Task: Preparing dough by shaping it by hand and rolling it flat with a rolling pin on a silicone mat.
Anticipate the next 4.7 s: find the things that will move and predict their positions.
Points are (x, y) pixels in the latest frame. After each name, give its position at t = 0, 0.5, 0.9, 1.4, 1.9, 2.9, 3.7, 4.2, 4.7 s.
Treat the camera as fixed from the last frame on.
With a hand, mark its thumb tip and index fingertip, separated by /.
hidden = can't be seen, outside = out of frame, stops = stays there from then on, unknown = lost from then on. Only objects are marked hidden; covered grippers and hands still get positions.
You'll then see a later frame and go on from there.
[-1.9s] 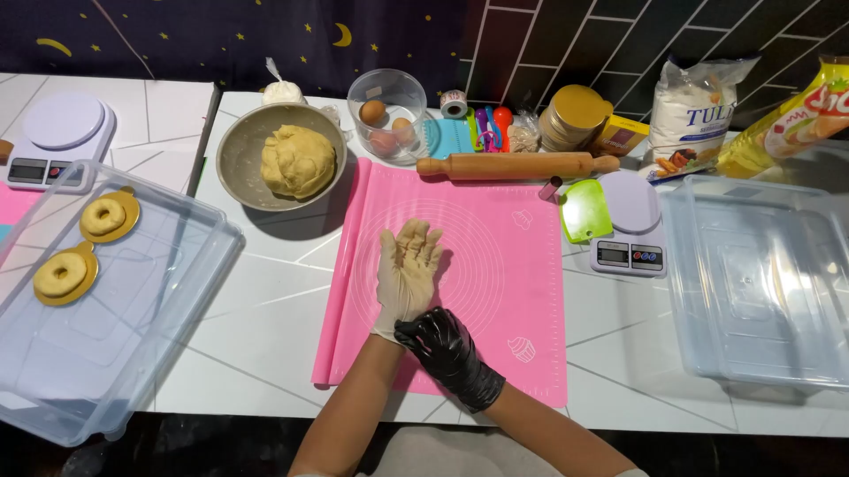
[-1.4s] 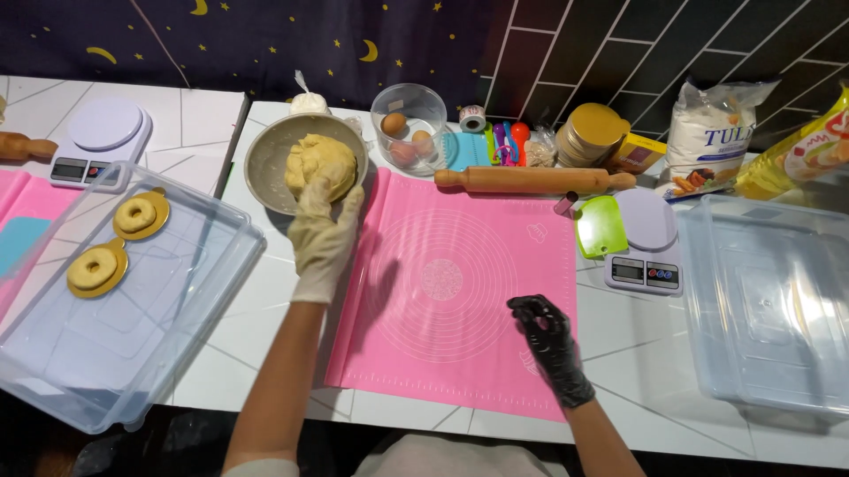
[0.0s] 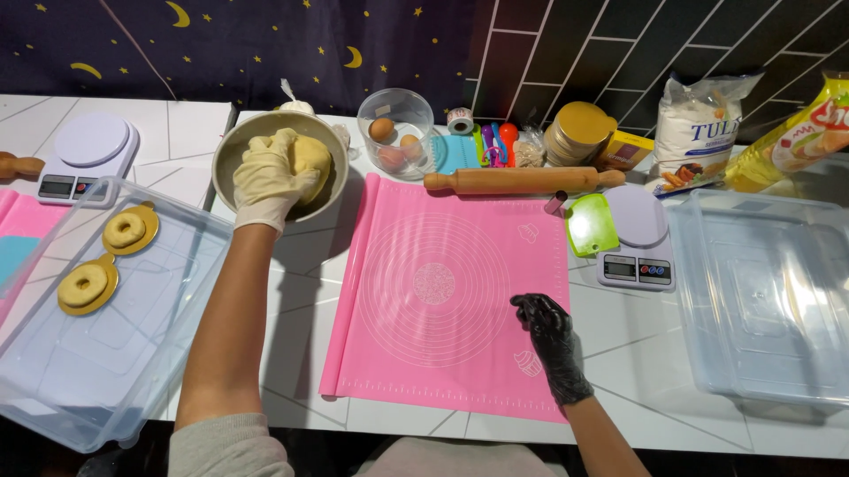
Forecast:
yellow dough lump: (300, 166) (322, 180) (319, 179) (305, 149) (482, 253) (480, 266) (473, 265) (484, 235) (458, 310)
grey mixing bowl: (280, 167) (302, 184) stops
left hand: (313, 174)/(295, 139) (345, 206)/(319, 158) (333, 197)/(316, 156) (329, 139)/(287, 106) (464, 228)/(454, 197) (483, 241)/(471, 214) (471, 244)/(452, 211) (467, 225)/(474, 191) (425, 272)/(424, 245)
right hand: (530, 305)/(518, 305) (358, 199)/(372, 178) (357, 191)/(359, 185) (388, 190)/(377, 181) (501, 207)/(489, 197) (508, 229)/(502, 198) (479, 254)/(479, 223) (489, 235)/(507, 197) (500, 294)/(497, 268)

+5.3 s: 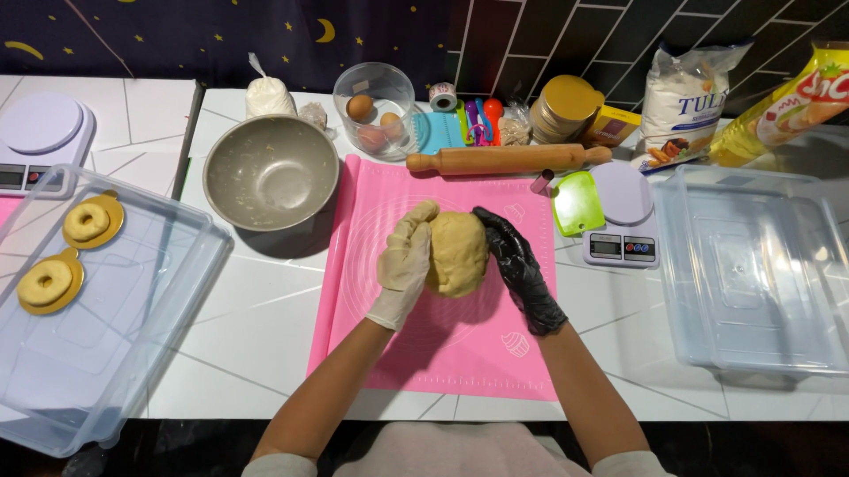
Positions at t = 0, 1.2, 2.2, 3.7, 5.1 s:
left hand: (426, 224)/(430, 205) (387, 226)/(388, 198) (425, 238)/(423, 218) (420, 233)/(434, 212) (358, 191)/(401, 179)
right hand: (488, 232)/(479, 210) (505, 212)/(483, 197) (476, 225)/(464, 210) (478, 238)/(473, 211) (436, 280)/(434, 252)

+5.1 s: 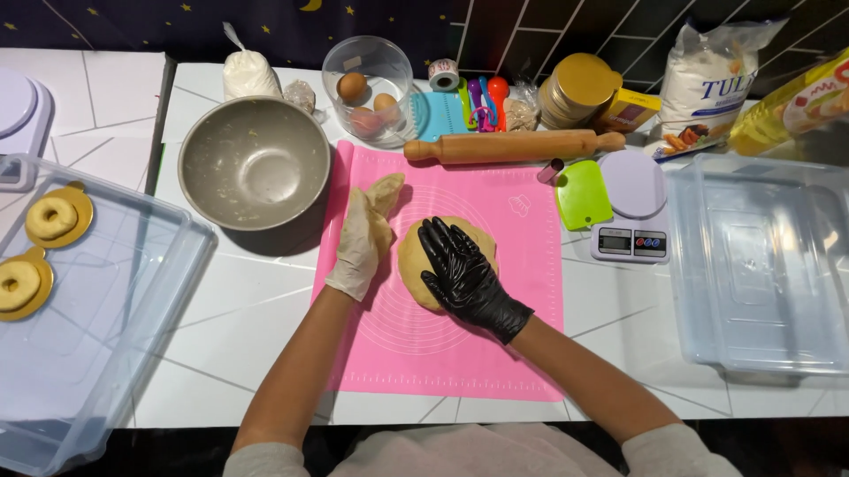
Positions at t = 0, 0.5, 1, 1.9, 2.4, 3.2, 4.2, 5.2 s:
wooden rolling pin: (516, 147) (516, 147) (516, 147) (522, 143) (512, 146) (532, 124) (508, 235) (530, 230)
left hand: (352, 188)/(399, 174) (336, 184)/(384, 173) (373, 187)/(399, 169) (396, 207)/(425, 202) (394, 207)/(426, 204) (388, 208)/(419, 204) (265, 186)/(301, 197) (325, 217)/(317, 218)
right hand: (436, 275)/(433, 246) (416, 237)/(414, 203) (423, 230)/(415, 204) (595, 144)/(598, 135) (548, 158)/(550, 121) (569, 143)/(577, 105) (550, 252)/(564, 221) (569, 246)/(594, 217)

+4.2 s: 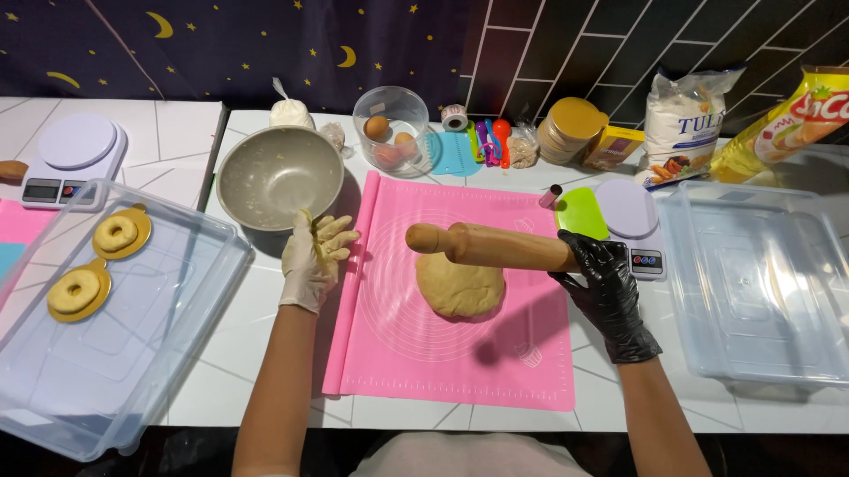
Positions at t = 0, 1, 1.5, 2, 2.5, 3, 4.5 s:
wooden rolling pin: (515, 250) (534, 245) (466, 281) (470, 275) (470, 278) (464, 239) (466, 276)
left hand: (303, 210)/(332, 220) (351, 238)/(344, 240) (395, 262)/(395, 249) (448, 254)/(437, 254) (437, 255)/(422, 261) (432, 192)/(416, 206) (442, 267)/(430, 246)
right hand: (552, 265)/(562, 235) (569, 259)/(588, 230) (523, 296)/(523, 265) (505, 289)/(496, 268) (501, 272)/(503, 262) (489, 207)/(497, 210) (488, 290)/(493, 262)

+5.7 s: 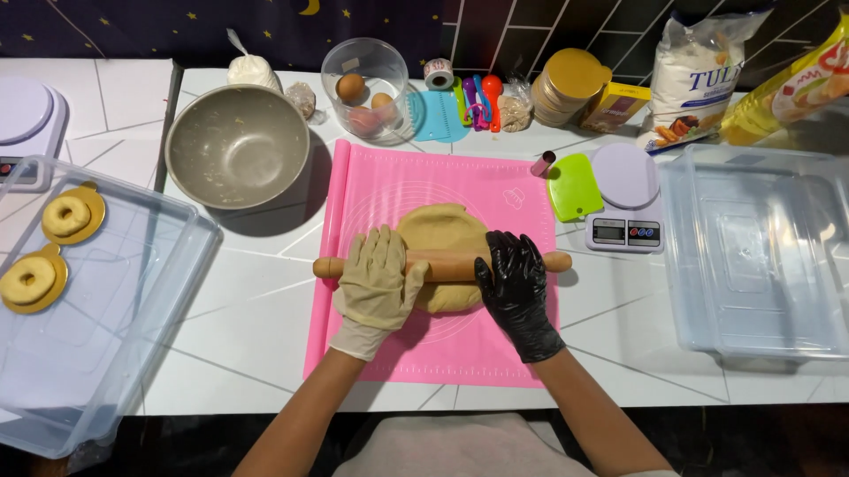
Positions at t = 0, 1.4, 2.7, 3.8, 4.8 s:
wooden rolling pin: (443, 266) (442, 205) (442, 221) (442, 212) (443, 237)
left hand: (424, 264)/(398, 232) (428, 158)/(399, 121) (426, 177)/(404, 196) (346, 212)/(347, 204) (346, 223)/(345, 226)
right hand: (481, 260)/(488, 234) (466, 172)/(474, 163) (467, 185)/(475, 191) (517, 197)/(515, 203) (525, 237)/(529, 229)

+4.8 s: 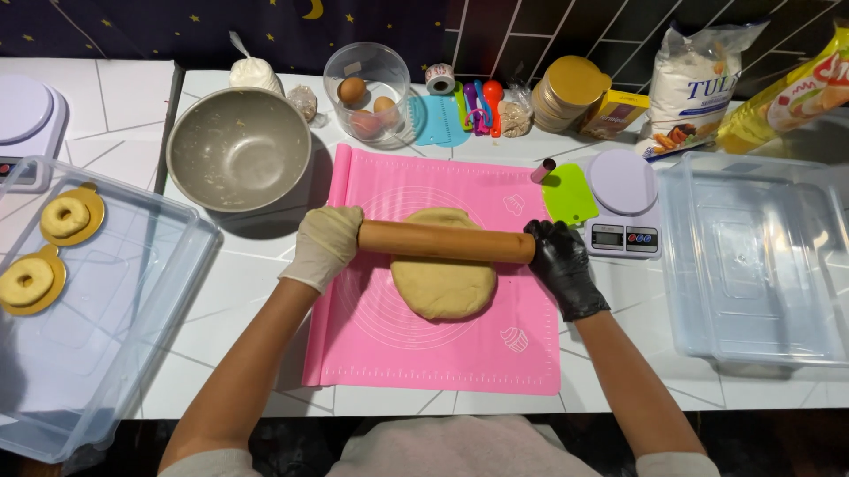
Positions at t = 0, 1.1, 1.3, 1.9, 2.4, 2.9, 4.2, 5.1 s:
wooden rolling pin: (446, 242) (453, 278) (449, 260) (452, 280) (450, 285) (449, 264) (450, 278) (453, 252)
left hand: (349, 228)/(348, 231) (374, 265)/(357, 264) (365, 208)/(353, 223) (375, 256)/(355, 231) (368, 264)/(345, 285) (359, 227)/(346, 258) (363, 255)/(347, 263) (365, 227)/(357, 244)
right hand: (527, 244)/(531, 236) (549, 271)/(548, 260) (538, 221)/(528, 225) (536, 261)/(531, 260) (540, 268)/(540, 276) (540, 227)/(540, 246) (536, 265)/(540, 254) (537, 250)/(541, 236)

